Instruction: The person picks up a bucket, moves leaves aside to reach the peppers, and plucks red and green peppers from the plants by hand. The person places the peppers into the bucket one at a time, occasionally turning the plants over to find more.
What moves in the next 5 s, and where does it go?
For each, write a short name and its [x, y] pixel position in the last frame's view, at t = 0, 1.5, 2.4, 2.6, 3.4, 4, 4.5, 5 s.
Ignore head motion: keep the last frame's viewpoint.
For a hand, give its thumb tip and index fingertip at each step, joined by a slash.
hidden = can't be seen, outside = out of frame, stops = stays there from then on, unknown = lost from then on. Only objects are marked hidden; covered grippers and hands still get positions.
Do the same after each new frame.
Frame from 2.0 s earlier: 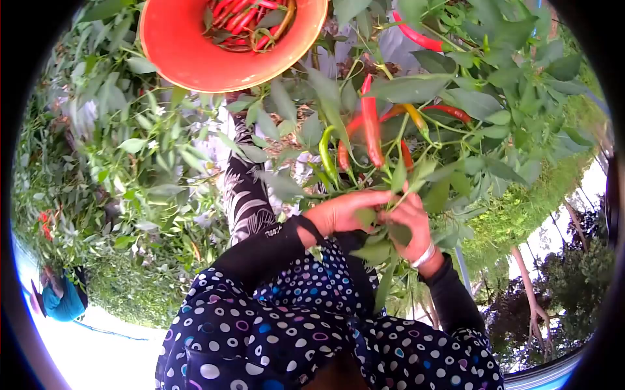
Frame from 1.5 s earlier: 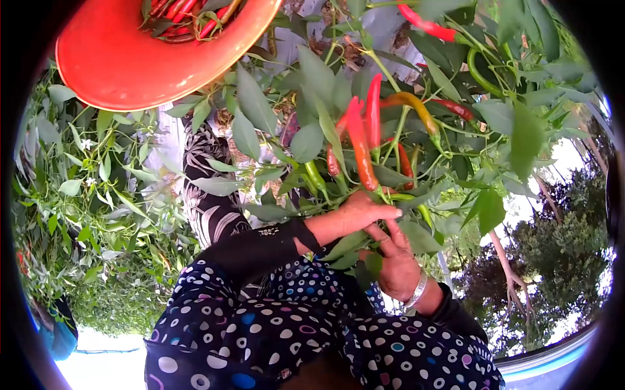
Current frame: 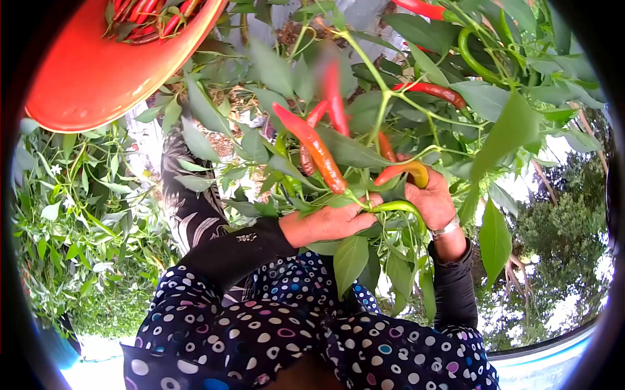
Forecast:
leafy pepper plant: [371, 171] [350, 174] [369, 178] [373, 177] [366, 188] [357, 163] [375, 157] [375, 156]
pair of red chili peppers: [322, 127] [322, 127] [446, 214] [407, 333] hidden hidden hidden hidden
orange-red chili pepper: [310, 135] [310, 135] [310, 135] [310, 135] [308, 129] [389, 159] [399, 285] [427, 88]
left hand: [373, 218]/[381, 205] [367, 217]/[371, 207] [375, 247]/[389, 219] [365, 230]/[391, 205] [362, 225]/[370, 212] [332, 232]/[346, 225] [351, 200]/[363, 188] [357, 186]/[353, 186]
right hand: [400, 185]/[396, 168] [294, 119]/[338, 32] [364, 206]/[374, 172] [352, 264]/[372, 245] [310, 159]/[306, 125] [348, 223]/[360, 162] [353, 266]/[357, 260] [454, 128]/[455, 105]

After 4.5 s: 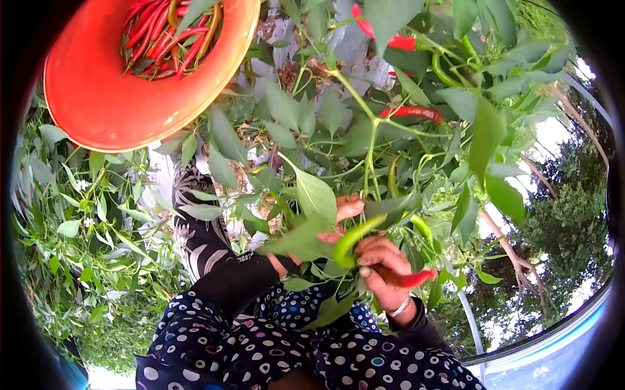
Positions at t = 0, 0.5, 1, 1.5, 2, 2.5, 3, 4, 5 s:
leafy pepper plant: [369, 175] [371, 178] [373, 178] [373, 175] [378, 169] [380, 170] [378, 170] [374, 171] [337, 166]
orange-red chili pepper: [403, 279] [402, 111] [416, 119] [422, 109] [509, 160] [501, 223] [380, 68] hidden hidden
dark red chili pepper: [413, 113] [413, 113] [413, 113] [385, 116] [484, 189] [506, 250] [334, 5] hidden hidden
curved bright red chili pepper: [383, 36] [383, 36] [383, 36] [383, 36] [383, 36] [383, 36] [383, 36] [474, 164] [458, 144]
left hand: [354, 213]/[363, 204] [357, 205]/[354, 206] [362, 204]/[359, 209] [361, 204]/[357, 211] [361, 207]/[362, 206] [359, 205]/[367, 200] [365, 203]/[375, 199] [359, 205]/[362, 210] [309, 198]/[314, 197]
right hand: [361, 269]/[364, 262] [429, 139]/[427, 120] [418, 136]/[428, 130] [431, 135]/[427, 126] [465, 191]/[480, 181] [469, 251]/[480, 237] [355, 164]/[351, 72] [467, 100]/[453, 94] [449, 109]/[455, 95]

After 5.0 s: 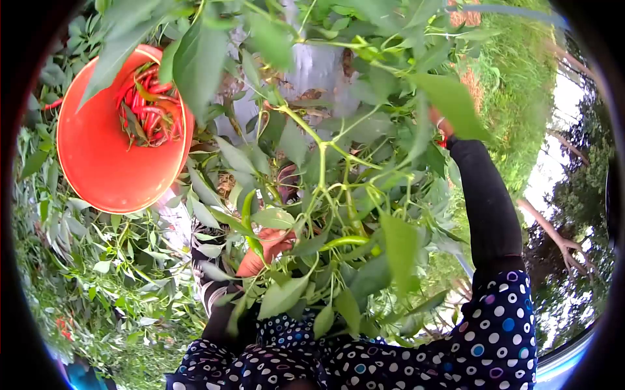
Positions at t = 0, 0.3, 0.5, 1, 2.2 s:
leafy pepper plant: [317, 195] [314, 200] [377, 260] stops
tall leafy pepper plant: [391, 63] [426, 101] [415, 122] [453, 70] [385, 69]
left hand: [284, 232]/[293, 229] [283, 278]/[281, 268] [317, 341]/[311, 322] [455, 173]/[443, 139] [416, 190]/[415, 177]
right hand: [423, 106]/[425, 88] [430, 186]/[437, 177] [408, 225]/[419, 209] [386, 269]/[391, 247] [399, 225]/[400, 210]

